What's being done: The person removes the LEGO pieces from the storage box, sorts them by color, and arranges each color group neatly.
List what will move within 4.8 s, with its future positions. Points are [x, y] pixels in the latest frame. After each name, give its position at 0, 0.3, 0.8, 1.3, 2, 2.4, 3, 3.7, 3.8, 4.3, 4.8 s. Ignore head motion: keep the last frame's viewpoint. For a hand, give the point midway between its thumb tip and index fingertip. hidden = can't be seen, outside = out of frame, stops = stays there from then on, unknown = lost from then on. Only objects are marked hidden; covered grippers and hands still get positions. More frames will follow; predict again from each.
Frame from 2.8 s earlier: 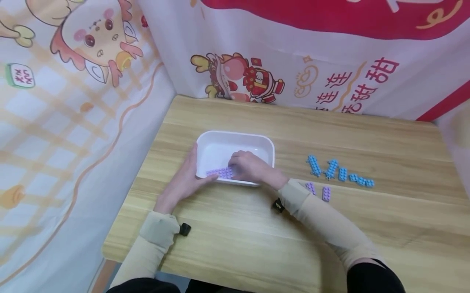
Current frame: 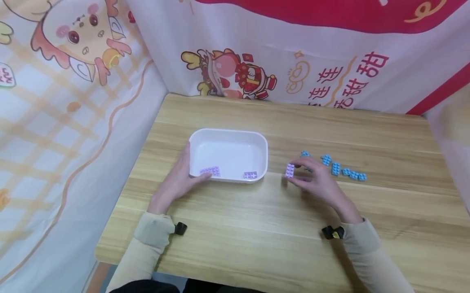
purple LEGO brick: [290, 170] [306, 176] [324, 184] [331, 187] stops
right hand: [286, 172] [303, 177] [321, 184] [326, 188] [325, 190] [318, 176] [267, 167] [246, 163] [245, 163] [231, 164] [219, 168]

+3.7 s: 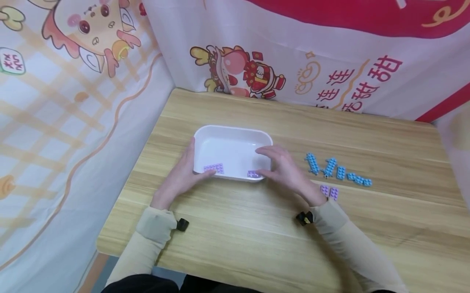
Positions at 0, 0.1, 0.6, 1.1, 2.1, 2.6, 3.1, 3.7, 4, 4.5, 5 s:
purple LEGO brick: [219, 168] [219, 168] [219, 168] [219, 168] [221, 164] [227, 158] [238, 161] [257, 166] [273, 169] [290, 174] [317, 184]
right hand: [252, 162] [251, 162] [236, 163] [223, 166] [218, 164] [223, 159] [235, 162] [253, 168] [268, 171] [286, 176] [314, 186]

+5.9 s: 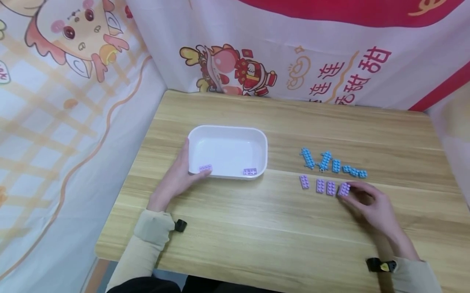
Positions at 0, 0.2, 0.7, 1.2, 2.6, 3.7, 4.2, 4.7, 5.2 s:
right hand: [341, 191] [340, 192] [335, 190] [314, 170] [235, 153] [202, 167] [201, 170] [200, 169] [205, 164]

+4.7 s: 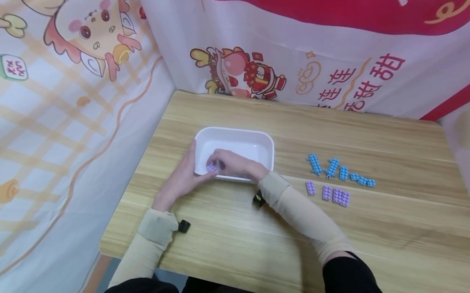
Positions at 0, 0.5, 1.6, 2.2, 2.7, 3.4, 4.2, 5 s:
purple LEGO brick: [211, 168] [217, 162] [250, 156] [280, 162] [317, 169] [361, 193] [356, 203] [357, 203]
right hand: [206, 170] [211, 165] [244, 157] [273, 161] [309, 169] [353, 190] [350, 200] [321, 161]

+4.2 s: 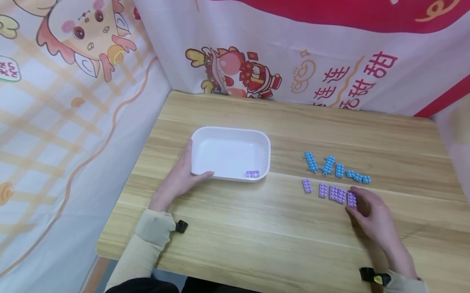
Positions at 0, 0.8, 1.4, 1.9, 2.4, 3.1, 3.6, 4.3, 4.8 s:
purple LEGO brick: [253, 174] [253, 174] [253, 174] [253, 174] [251, 173] [247, 161] stops
right hand: [345, 197] [316, 159] [274, 154] [250, 159] [245, 174] [238, 164] [241, 164] [235, 161] [236, 167]

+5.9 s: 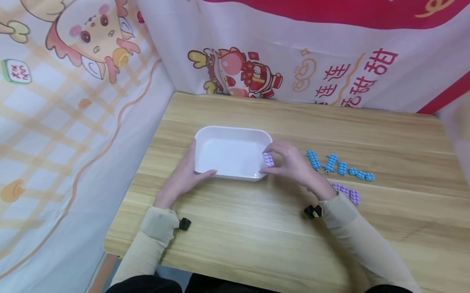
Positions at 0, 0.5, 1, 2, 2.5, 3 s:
purple LEGO brick: [268, 160] [288, 168] [318, 176] [374, 202] [371, 200] [368, 200]
right hand: [258, 163] [277, 170] [306, 176] [362, 202] [359, 199] [358, 198]

